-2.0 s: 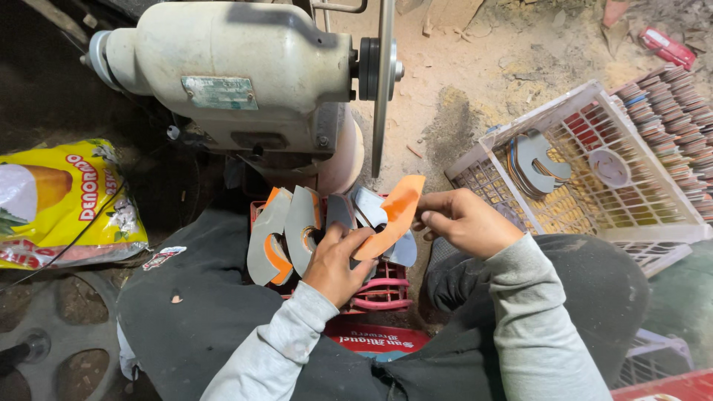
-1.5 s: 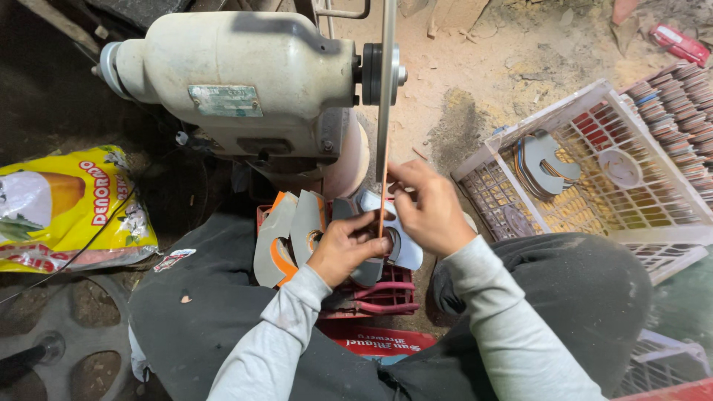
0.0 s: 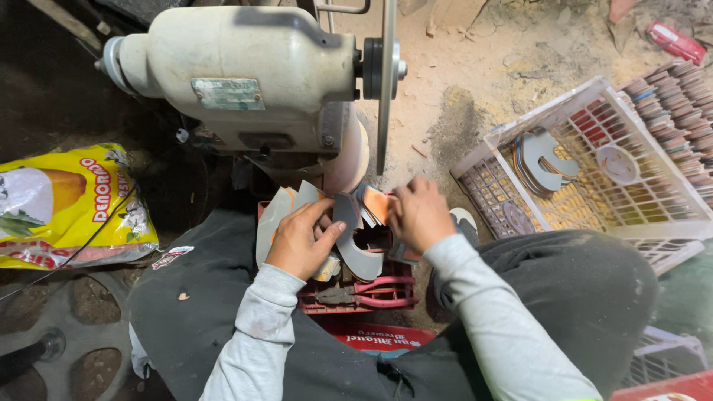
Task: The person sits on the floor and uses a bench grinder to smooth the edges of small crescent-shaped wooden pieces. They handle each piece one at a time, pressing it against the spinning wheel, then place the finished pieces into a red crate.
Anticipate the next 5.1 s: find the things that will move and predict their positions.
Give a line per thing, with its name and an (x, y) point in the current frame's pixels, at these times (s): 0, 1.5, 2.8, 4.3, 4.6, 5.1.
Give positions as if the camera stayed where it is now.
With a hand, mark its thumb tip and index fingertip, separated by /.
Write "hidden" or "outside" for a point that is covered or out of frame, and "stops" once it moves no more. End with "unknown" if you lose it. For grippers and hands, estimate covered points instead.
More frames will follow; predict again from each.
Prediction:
orange crescent-shaped piece: (381, 206) (429, 227) stops
grey crescent-shaped piece: (349, 243) (385, 170) (392, 177) (398, 197) (390, 168) (394, 198)
left hand: (341, 227)/(332, 205) (390, 204)/(391, 195) (395, 226)/(395, 206) (388, 243)/(376, 215) (394, 207)/(395, 201) (388, 240)/(370, 207)
right hand: (389, 212)/(393, 194) (401, 162)/(389, 135) (409, 179)/(396, 154) (419, 197)/(405, 184) (403, 171)/(392, 134) (421, 203)/(404, 189)

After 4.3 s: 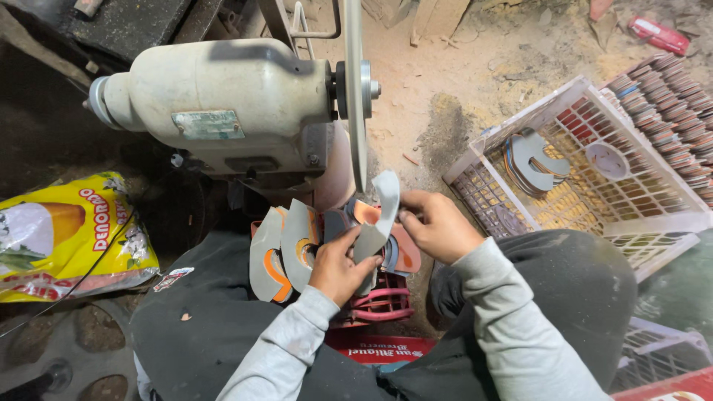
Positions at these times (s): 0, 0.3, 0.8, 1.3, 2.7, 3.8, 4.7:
grey crescent-shaped piece: (382, 218) (371, 191) (378, 220) (372, 211) (366, 190) (370, 214) (374, 219)
left hand: (378, 263)/(365, 235) (379, 228)/(381, 221) (377, 261)/(357, 228) (384, 260)/(385, 241) (378, 220)/(382, 209) (388, 259)/(388, 248) (392, 264)/(377, 239)
right hand: (403, 217)/(389, 204) (385, 193)/(372, 158) (405, 224)/(388, 209) (383, 221)/(367, 185) (389, 190)/(370, 162) (385, 218)/(368, 205) (395, 215)/(380, 213)

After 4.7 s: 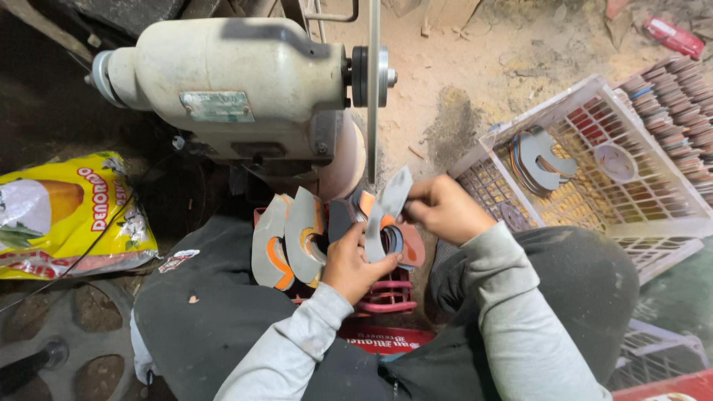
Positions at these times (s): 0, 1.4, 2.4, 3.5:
grey crescent-shaped piece: (382, 212) (377, 206) (382, 213) (385, 237)
left hand: (399, 258)/(384, 232) (391, 238)/(392, 228) (386, 257)/(355, 224) (382, 256)/(378, 215)
right hand: (404, 208)/(389, 206) (399, 199)/(382, 186) (423, 215)/(414, 219) (405, 229)/(397, 220)

